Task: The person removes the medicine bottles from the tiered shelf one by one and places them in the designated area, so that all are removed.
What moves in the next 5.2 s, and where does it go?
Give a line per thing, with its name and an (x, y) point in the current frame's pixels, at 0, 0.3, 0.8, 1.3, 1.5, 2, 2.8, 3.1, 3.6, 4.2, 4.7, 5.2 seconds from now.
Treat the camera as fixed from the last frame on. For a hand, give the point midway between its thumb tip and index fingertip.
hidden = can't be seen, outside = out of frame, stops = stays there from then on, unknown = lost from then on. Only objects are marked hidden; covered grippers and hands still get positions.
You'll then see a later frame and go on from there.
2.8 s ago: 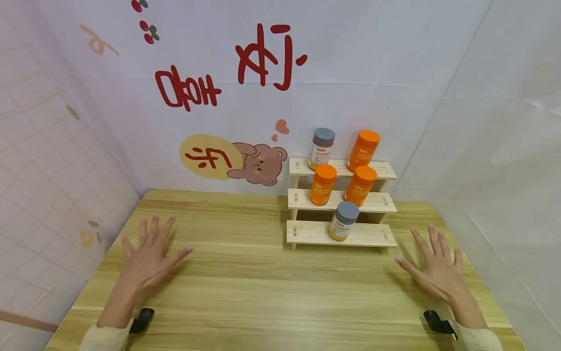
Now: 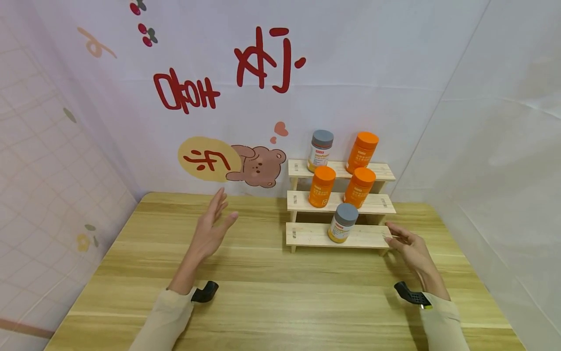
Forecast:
left hand: (228, 200) (237, 197) (253, 194) (274, 193) (282, 193) (295, 190) (309, 177) (314, 164) (317, 151) (322, 146) (320, 145) (313, 143)

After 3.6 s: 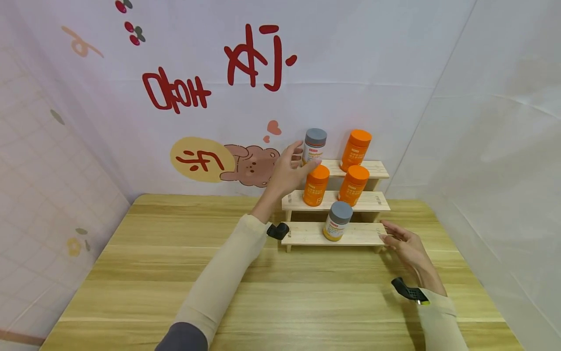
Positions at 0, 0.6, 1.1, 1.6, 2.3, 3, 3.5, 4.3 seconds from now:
white medicine bottle with gray cap: (314, 148) (314, 150) (312, 150) (305, 148) (285, 152) (265, 162) (259, 175) (255, 195)
left hand: (310, 150) (315, 144) (313, 143) (306, 142) (284, 145) (265, 155) (259, 171) (254, 190)

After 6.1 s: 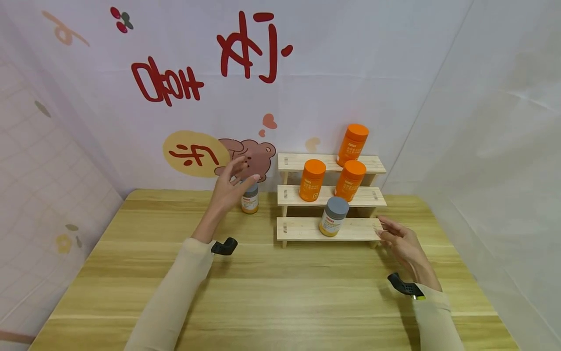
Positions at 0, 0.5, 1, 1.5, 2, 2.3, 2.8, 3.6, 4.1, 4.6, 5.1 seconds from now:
orange medicine bottle: (352, 144) (352, 144) (352, 144) (352, 144) (352, 144) (352, 144) (353, 145) (351, 143) (343, 140) (332, 141) (319, 139)
left hand: (250, 167) (264, 153) (285, 141) (310, 131) (334, 128) (343, 128) (356, 130) (357, 132) (349, 128) (337, 128) (322, 128)

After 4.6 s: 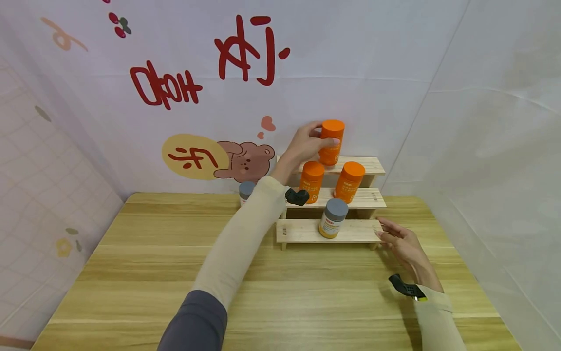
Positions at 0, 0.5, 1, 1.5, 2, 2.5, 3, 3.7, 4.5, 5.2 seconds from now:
orange medicine bottle: (330, 142) (317, 141) (303, 143) (283, 146) (262, 151) (240, 160) (229, 169) (221, 185) (221, 198) (222, 200)
left hand: (335, 130) (320, 129) (305, 131) (284, 136) (260, 141) (239, 151) (225, 160) (218, 177) (218, 193) (216, 191)

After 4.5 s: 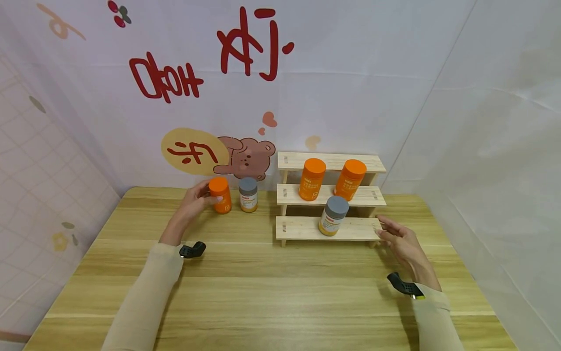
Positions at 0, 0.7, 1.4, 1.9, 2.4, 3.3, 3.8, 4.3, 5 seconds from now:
left hand: (218, 189) (216, 188) (213, 173) (222, 170) (238, 170) (276, 173) (296, 173) (309, 173) (315, 174)

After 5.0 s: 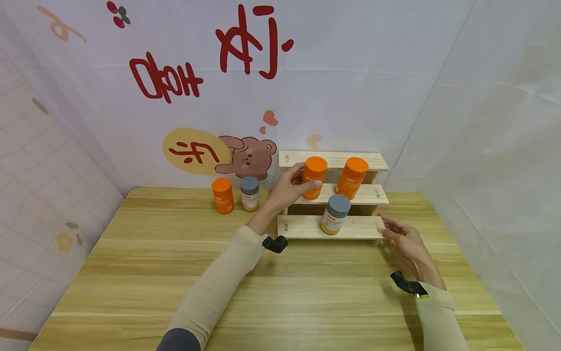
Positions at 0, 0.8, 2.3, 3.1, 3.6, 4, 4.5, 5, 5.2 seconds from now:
orange medicine bottle: (313, 177) (302, 178) (260, 190) (251, 210) (249, 214) stops
left hand: (317, 173) (305, 172) (260, 186) (252, 204) (248, 209) (248, 211) (245, 204) (242, 191) (245, 187)

